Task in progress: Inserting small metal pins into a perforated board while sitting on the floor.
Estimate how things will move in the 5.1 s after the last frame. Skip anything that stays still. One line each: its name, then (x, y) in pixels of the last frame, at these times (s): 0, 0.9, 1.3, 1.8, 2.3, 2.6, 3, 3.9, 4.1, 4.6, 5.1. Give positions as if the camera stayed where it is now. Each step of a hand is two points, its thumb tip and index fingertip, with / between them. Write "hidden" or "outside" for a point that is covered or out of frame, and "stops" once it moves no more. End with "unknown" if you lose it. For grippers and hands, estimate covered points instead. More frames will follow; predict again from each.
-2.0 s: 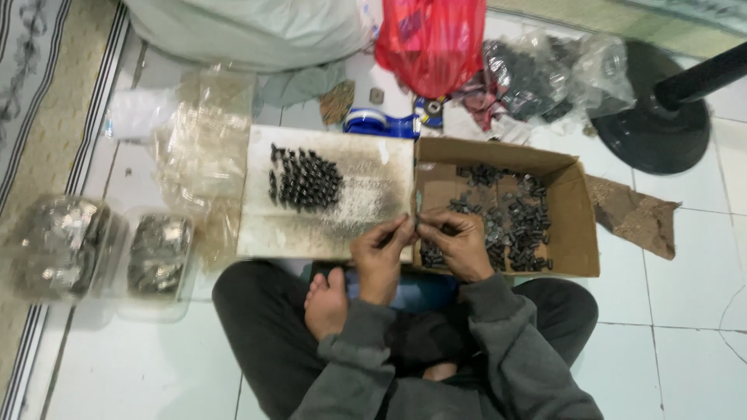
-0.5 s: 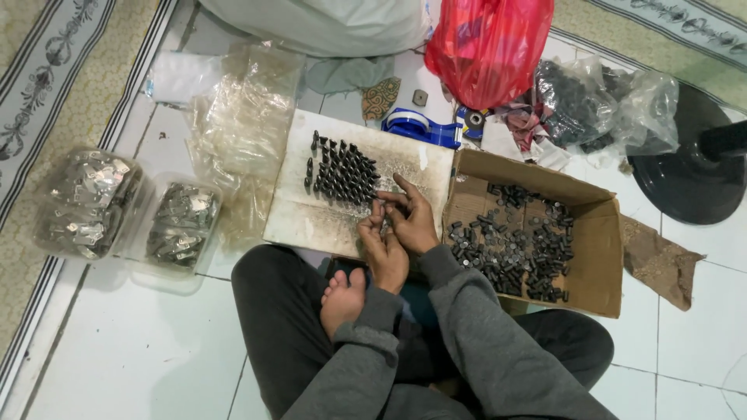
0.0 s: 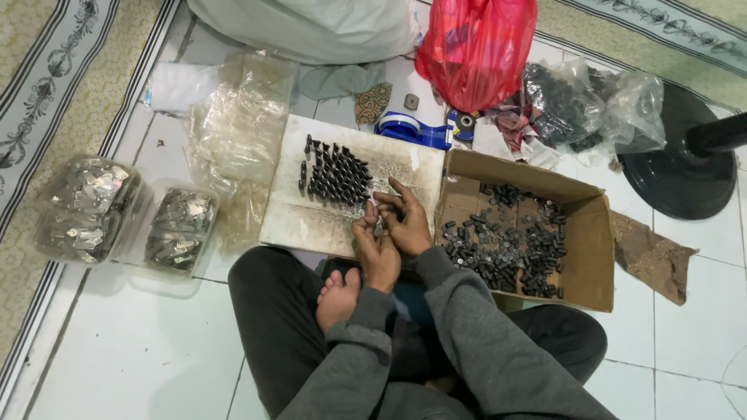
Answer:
small dark metal pin: hidden hidden hidden hidden (487, 235) (484, 224) (460, 231) (446, 241) stops
left hand: (385, 235)/(376, 225) (467, 259)/(454, 224) (448, 248)/(444, 233) (463, 241)/(463, 232) (482, 240)/(483, 237) (483, 227)/(483, 223) (455, 235)/(450, 228) (440, 247)/(436, 240) stops
right hand: (385, 216)/(391, 178) (513, 228)/(518, 225) (508, 206)/(512, 203) (514, 212)/(520, 216) (510, 243)/(512, 241) (503, 245)/(505, 232) (473, 251)/(477, 244) (452, 246)/(452, 241) (450, 253)/(449, 247) (454, 252)/(451, 241) (445, 249)/(444, 240)

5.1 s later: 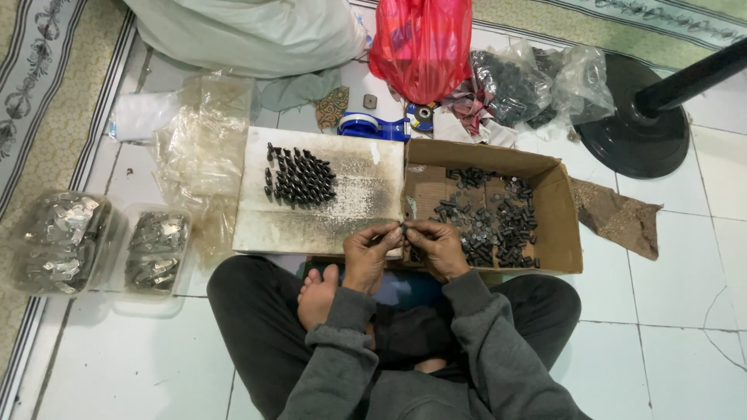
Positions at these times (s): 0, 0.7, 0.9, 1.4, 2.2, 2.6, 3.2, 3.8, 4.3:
small dark metal pin: (403, 228) (351, 214) (333, 211) (327, 208) hidden hidden hidden hidden hidden
left hand: (399, 231)/(393, 224) (349, 224)/(346, 221) (330, 226)/(324, 223) (326, 224)/(316, 223) (423, 240)/(423, 234) (426, 248)/(417, 240) (435, 223)/(415, 187) (419, 227)/(413, 207) (415, 240)/(407, 216)
right hand: (406, 231)/(405, 223) (358, 219)/(355, 213) (344, 221)/(341, 206) (340, 220)/(336, 207) (464, 216)/(466, 209) (456, 249)/(490, 220) (447, 211)/(447, 193) (432, 210)/(432, 200) (455, 218)/(457, 209)

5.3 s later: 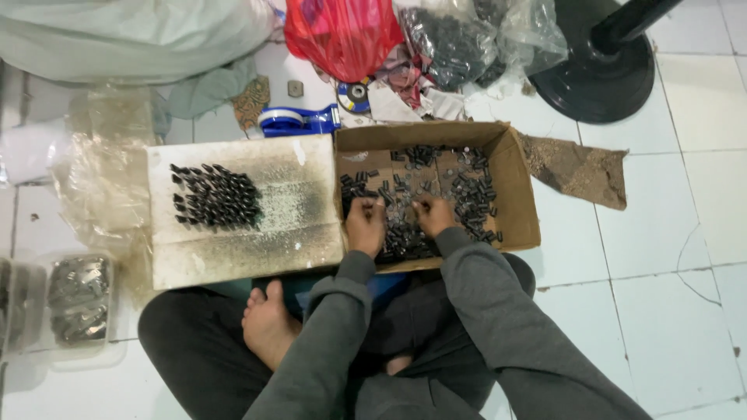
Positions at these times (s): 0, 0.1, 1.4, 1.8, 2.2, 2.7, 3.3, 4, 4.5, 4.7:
small dark metal pin: (379, 202) (383, 203) (334, 241) (331, 243) (331, 249) (322, 238) (272, 233) (266, 229) hidden hidden
left hand: (374, 199)/(371, 203) (377, 201)/(378, 205) (327, 249)/(322, 241) (323, 252)/(320, 245) (327, 255)/(323, 246) (315, 248)/(313, 240) (269, 260)/(276, 259) (272, 258)/(277, 257) (309, 251)/(310, 248) (343, 245)/(346, 238)
right hand: (417, 201)/(418, 208) (420, 202)/(420, 206) (345, 242)/(344, 235) (344, 244)/(339, 238) (344, 251)/(336, 247) (333, 242)/(330, 232) (289, 234)/(286, 216) (284, 232)/(285, 215) (332, 223)/(336, 214) (401, 205)/(404, 200)

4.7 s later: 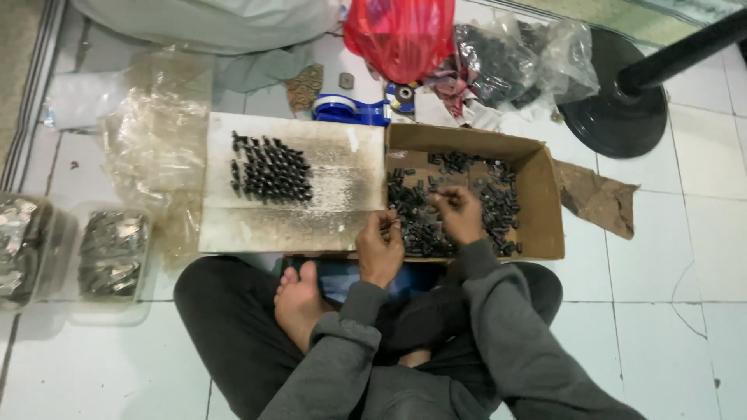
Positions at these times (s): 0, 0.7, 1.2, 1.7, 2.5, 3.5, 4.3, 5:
small dark metal pin: hidden hidden hidden (427, 194) (378, 213) (381, 218) (355, 216) (316, 181)
left hand: (390, 223)/(393, 217) (412, 214)/(413, 209) (405, 212)/(405, 201) (420, 196)/(420, 193) (368, 214)/(364, 212) (375, 220)/(369, 213) (351, 220)/(345, 215) (341, 212)/(341, 213)
right hand: (436, 197)/(438, 194) (438, 206)/(438, 201) (439, 202)/(441, 199) (453, 194)/(453, 191) (388, 215)/(391, 208) (391, 222)/(388, 211) (366, 220)/(364, 214) (344, 185)/(333, 160)

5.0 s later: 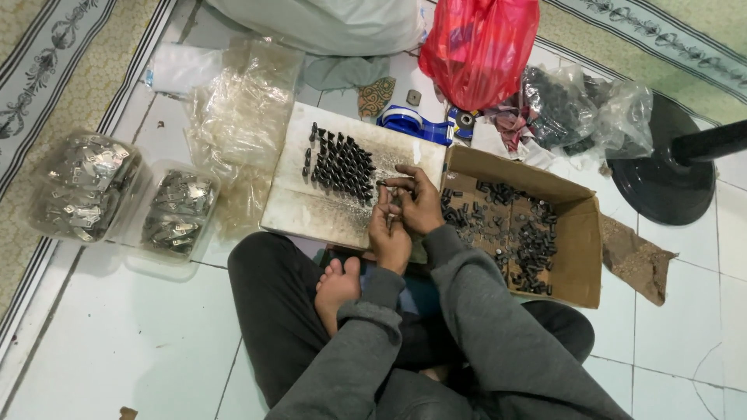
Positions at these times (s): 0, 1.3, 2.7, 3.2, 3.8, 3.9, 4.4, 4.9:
small dark metal pin: hidden hidden hidden hidden hidden hidden (491, 216) (465, 216)
left hand: (396, 217)/(398, 217) (405, 223)/(398, 211) (455, 259)/(452, 248) (455, 238)/(460, 217) (434, 236)/(431, 223) (434, 236)/(431, 222) (488, 219)/(490, 208) (461, 223)/(458, 215)
right hand: (401, 192)/(397, 167) (401, 197)/(399, 162) (498, 255)/(494, 247) (482, 247)/(483, 242) (478, 258)/(477, 252) (478, 251)/(474, 248) (500, 228)/(501, 224) (478, 220)/(480, 215)

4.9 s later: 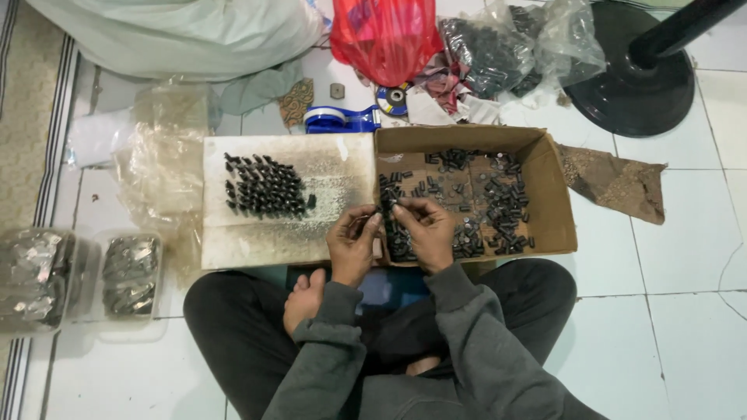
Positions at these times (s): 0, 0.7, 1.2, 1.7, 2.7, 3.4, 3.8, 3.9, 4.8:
small dark metal pin: (381, 210) (365, 225) (366, 230) (368, 231) (332, 229) (308, 221) hidden hidden hidden
left hand: (378, 218)/(374, 210) (360, 230)/(357, 226) (362, 237)/(360, 231) (363, 238)/(361, 231) (325, 238)/(324, 235) (307, 244)/(305, 245) (328, 244)/(322, 248) (357, 242)/(353, 242) (404, 213)/(403, 199)
right hand: (398, 208)/(401, 202) (374, 226)/(371, 222) (379, 232)/(370, 228) (380, 234)/(373, 231) (336, 232)/(337, 227) (329, 229)/(326, 222) (339, 230)/(343, 221) (377, 218)/(384, 211) (431, 214)/(432, 211)

